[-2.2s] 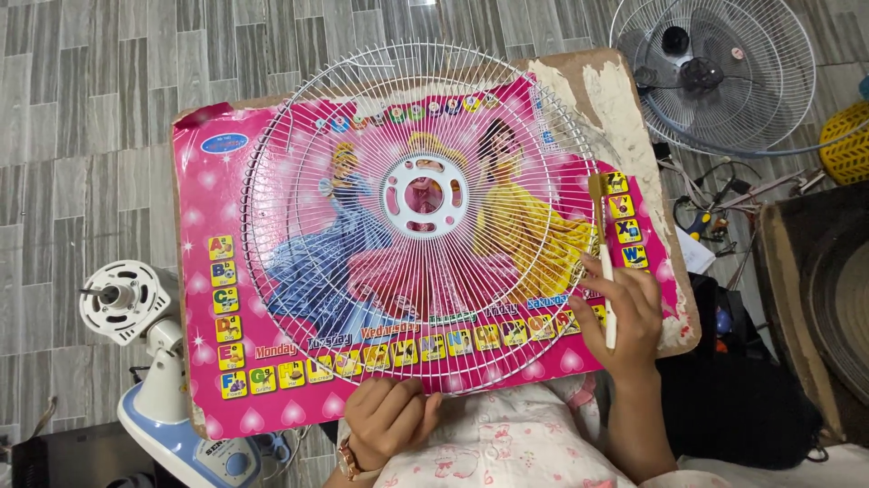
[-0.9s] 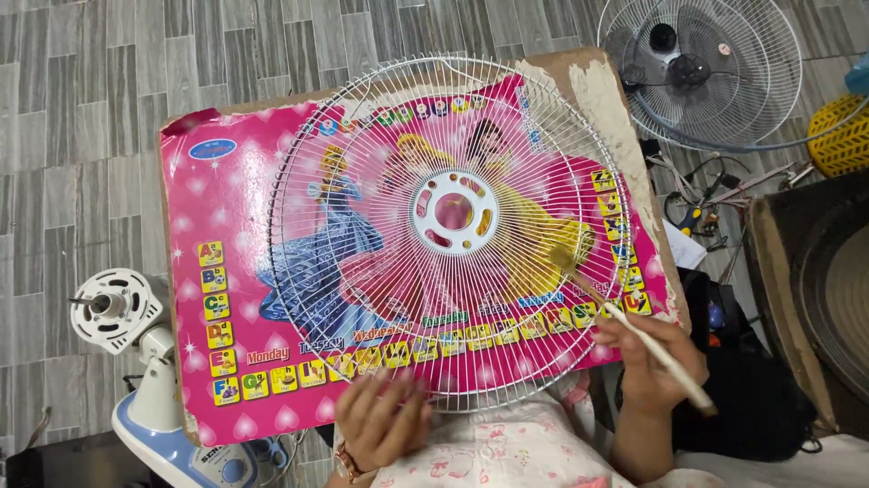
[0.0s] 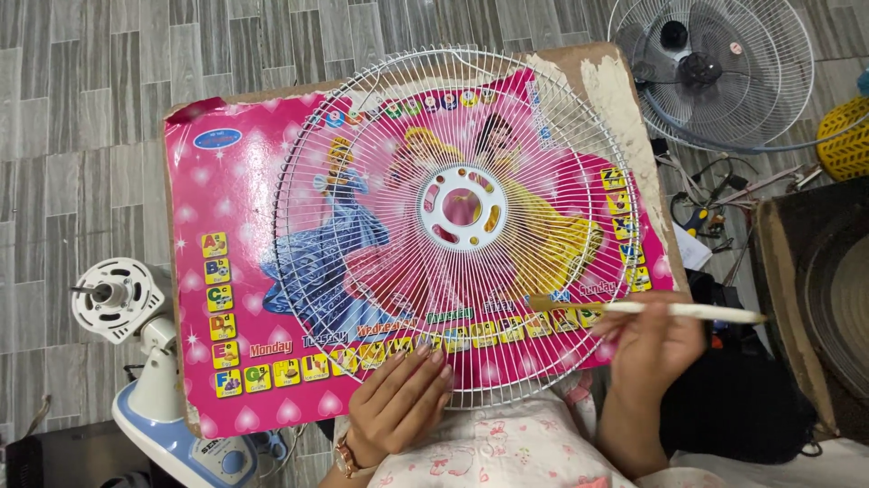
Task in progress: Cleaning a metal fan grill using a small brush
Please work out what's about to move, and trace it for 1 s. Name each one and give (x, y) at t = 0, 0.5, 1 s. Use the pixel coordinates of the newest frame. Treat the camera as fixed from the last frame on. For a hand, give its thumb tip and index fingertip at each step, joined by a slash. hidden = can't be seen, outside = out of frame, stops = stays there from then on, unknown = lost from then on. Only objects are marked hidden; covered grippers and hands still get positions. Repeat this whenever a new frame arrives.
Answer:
small white-handled brush: (645, 309) (591, 315) (623, 312)
right hand: (640, 307)/(624, 307) (579, 321)/(569, 313) (629, 306)/(620, 304)

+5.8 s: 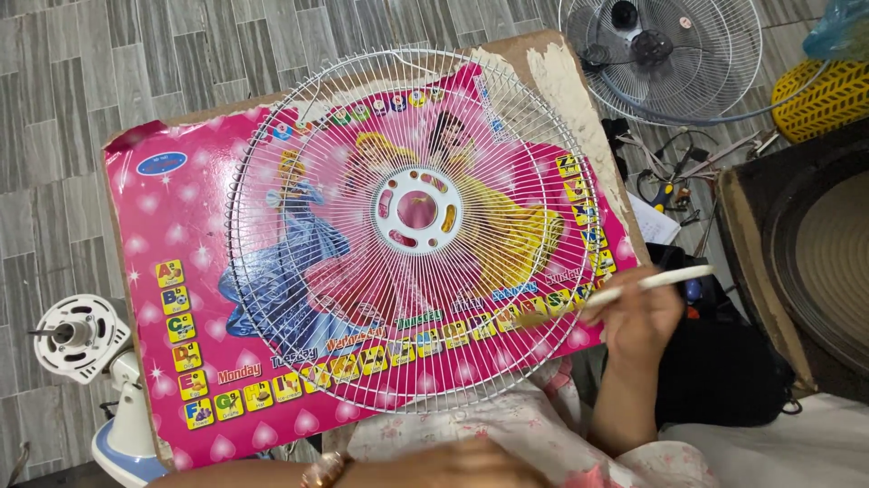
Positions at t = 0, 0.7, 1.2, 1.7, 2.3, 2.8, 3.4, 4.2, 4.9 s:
small white-handled brush: (615, 294) (592, 292) (634, 275) (568, 321) (575, 319) (525, 351) (558, 332) (641, 284) (563, 323)
right hand: (635, 278)/(622, 283) (612, 277)/(592, 282) (638, 271)/(631, 272) (583, 306)/(612, 292) (583, 306)/(605, 297) (547, 337)/(575, 323) (583, 317)/(573, 314) (652, 278)/(648, 280) (577, 314)/(614, 291)

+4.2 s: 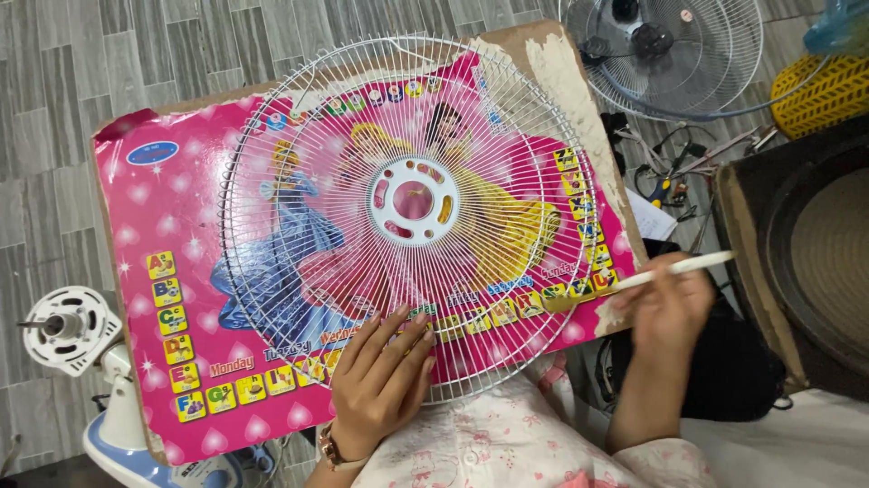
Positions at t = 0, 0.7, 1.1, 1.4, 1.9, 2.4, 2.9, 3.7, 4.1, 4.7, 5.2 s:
white wire fan grill: (413, 201) (413, 197) (415, 196) (411, 190) (420, 189) (380, 167) (402, 190) (421, 149) stops
small white-handled brush: (638, 279) (561, 317) (541, 326) (683, 250) (625, 259) (559, 296) (656, 301) (614, 319) (593, 312) (595, 266) (535, 314)
left hand: (429, 353)/(430, 334) (430, 351)/(431, 331) (432, 351)/(432, 329) (430, 359)/(368, 302) (384, 363)/(321, 284) (276, 322)/(252, 212) (308, 328)/(270, 210) (480, 343)/(420, 271) (474, 343)/(406, 271) stops
right hand: (649, 273)/(645, 275) (575, 308)/(613, 285) (553, 321)/(586, 299) (702, 277)/(704, 243) (564, 282)/(568, 276) (499, 330)/(515, 323) (658, 341)/(625, 320) (622, 303)/(612, 315) (598, 286)/(578, 298) (596, 291)/(598, 296) (566, 309)/(562, 304)

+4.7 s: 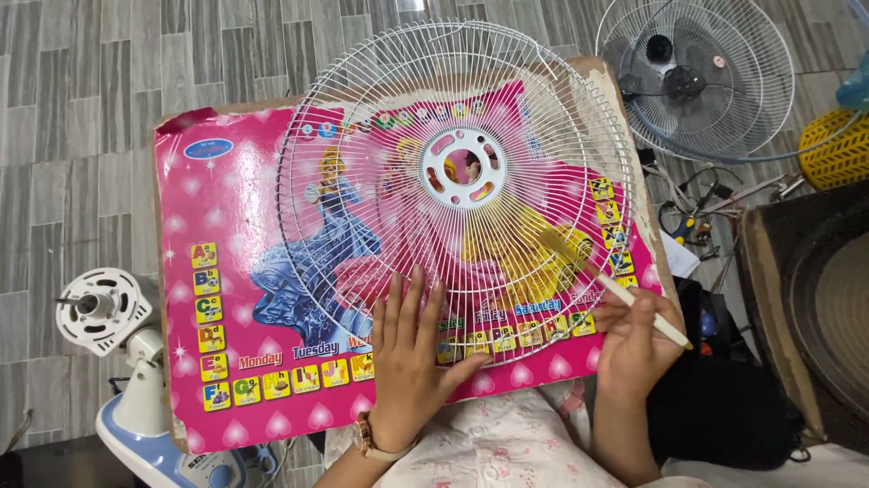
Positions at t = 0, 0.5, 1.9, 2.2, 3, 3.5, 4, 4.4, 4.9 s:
white wire fan grill: (463, 167) (460, 165) (460, 163) (458, 164) (463, 164) (457, 163) (433, 184) stops
small white-handled brush: (615, 289) (552, 332) (565, 338) (575, 328) (613, 320) (762, 280) (710, 290) (640, 286) (543, 320)
left hand: (492, 354)/(439, 282) (492, 352)/(437, 280) (486, 349)/(442, 280) (485, 346)/(442, 280) (483, 345)/(444, 281) (475, 345)/(441, 283) (400, 376)/(386, 307) (490, 369)/(451, 307) (488, 365)/(447, 303)
right hand: (614, 313)/(616, 318) (584, 329)/(580, 324) (605, 329)/(597, 323) (615, 317)/(602, 315) (650, 312)/(648, 310) (788, 299)/(780, 291) (755, 291)/(730, 287) (637, 283)/(627, 281) (569, 304)/(593, 289)

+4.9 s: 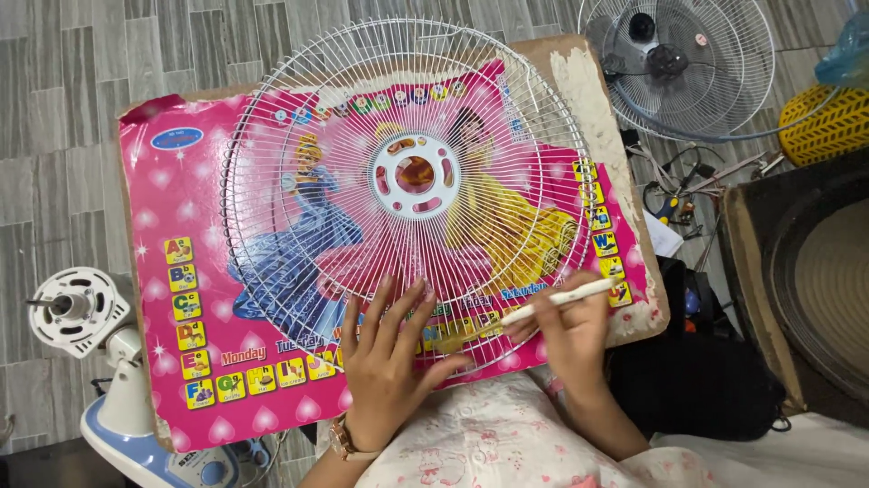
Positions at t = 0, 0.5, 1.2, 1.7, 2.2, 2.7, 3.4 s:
small white-handled brush: (530, 312) (535, 316) (614, 284) (587, 301) (560, 299) (523, 312) (660, 284)
left hand: (475, 359)/(433, 297) (477, 366)/(432, 298) (481, 374)/(441, 299) stops
right hand: (555, 296)/(578, 280) (559, 299)/(586, 288) (619, 279)/(643, 270) (606, 289)/(626, 278) (585, 287)/(608, 277) (531, 305)/(560, 293) (680, 276)/(703, 272)

